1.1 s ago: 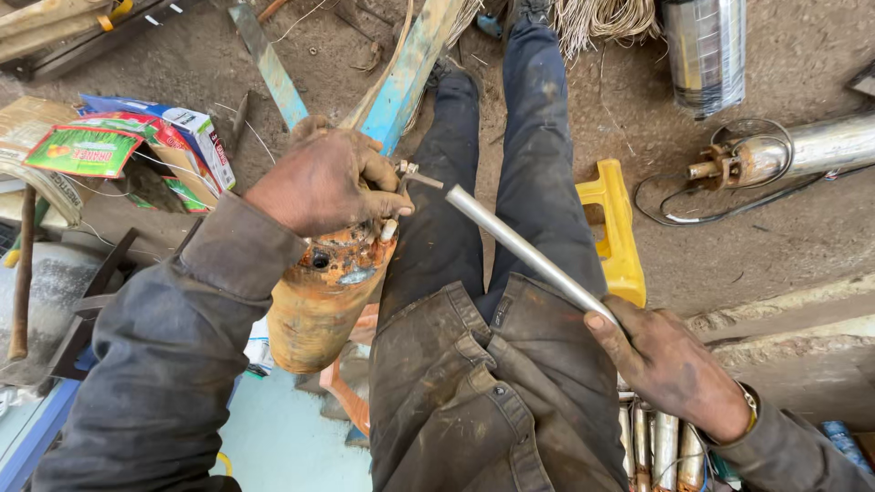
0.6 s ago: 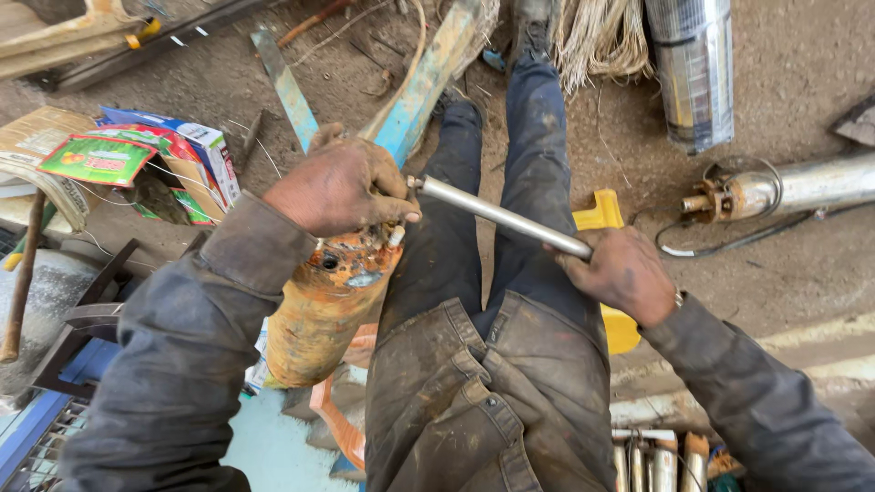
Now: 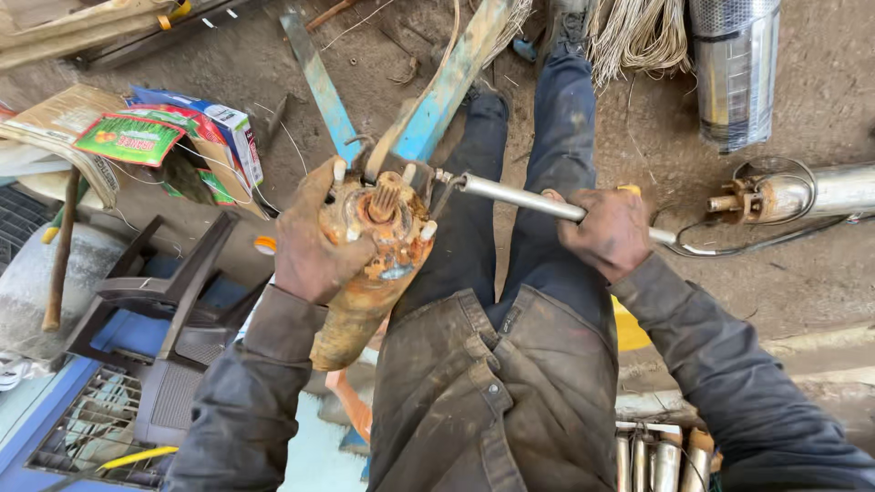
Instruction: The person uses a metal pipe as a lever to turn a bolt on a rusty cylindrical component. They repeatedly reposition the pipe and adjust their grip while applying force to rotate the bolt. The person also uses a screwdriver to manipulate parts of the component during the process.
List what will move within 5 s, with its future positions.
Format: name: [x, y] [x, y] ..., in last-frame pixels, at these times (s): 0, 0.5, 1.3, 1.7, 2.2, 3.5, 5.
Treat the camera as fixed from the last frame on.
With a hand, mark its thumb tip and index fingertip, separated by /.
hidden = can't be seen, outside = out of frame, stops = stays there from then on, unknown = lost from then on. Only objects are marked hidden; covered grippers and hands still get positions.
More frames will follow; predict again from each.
silver metal pipe: [563, 209] [557, 170] [545, 150] [562, 137] hidden [610, 282] [552, 214]
rusty yellow cylindrical motor: [362, 280] [364, 235] [327, 261] [349, 284] [438, 223] [431, 248] [347, 285]
thin metal wrench: [440, 200] [471, 204] [480, 185] [505, 146] hidden [497, 183] [486, 195]
left hand: [375, 236]/[341, 162] [405, 235]/[345, 167] [406, 213]/[332, 170] [353, 288]/[315, 271] [364, 336]/[363, 305] [342, 325]/[357, 297] [245, 361]/[246, 341]
right hand: [549, 206]/[570, 214] [542, 158]/[560, 175] [522, 140]/[537, 129] [529, 132]/[545, 129] [552, 41]/[570, 60] [489, 147]/[528, 176] [505, 156]/[529, 178]

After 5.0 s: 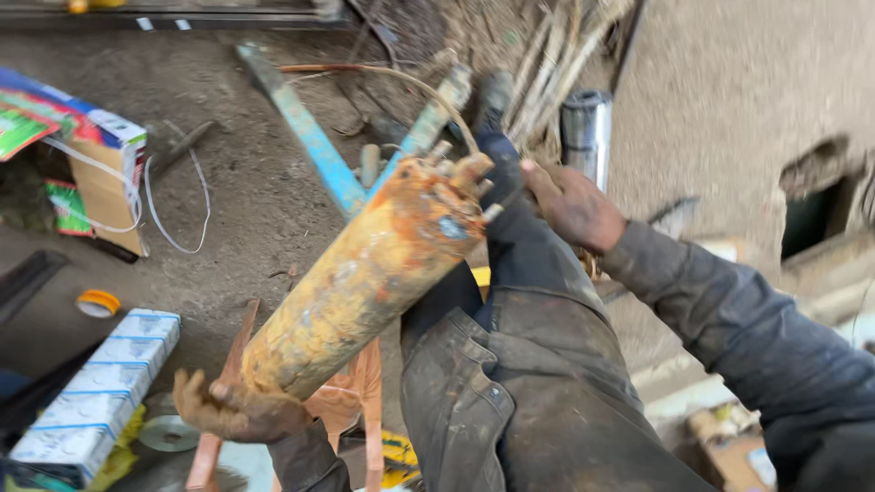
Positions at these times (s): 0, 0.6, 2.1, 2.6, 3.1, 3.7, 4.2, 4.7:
silver metal pipe: [561, 219] [535, 200] [519, 223] [494, 224] [491, 241] [552, 228] [567, 339] [538, 280]
rusty yellow cylindrical motor: [362, 284] [463, 261] [477, 252] [459, 256] [420, 278] [409, 276] [394, 284] [390, 294]
thin metal wrench: [503, 205] hidden hidden hidden hidden [502, 248] [506, 245] hidden
left hand: [231, 374]/[218, 355] [522, 195]/[525, 181] [500, 218]/[512, 201] [472, 230]/[498, 221] [474, 241]/[490, 222] [467, 237]/[481, 218] [469, 230]/[485, 215] [477, 235]/[483, 208]
right hand: [532, 171]/[536, 195] [536, 195]/[530, 168] [522, 249]/[514, 246] [514, 250]/[502, 242] [507, 263]/[494, 250] [558, 260]/[553, 246] [584, 374]/[586, 339] [542, 307]/[548, 286]

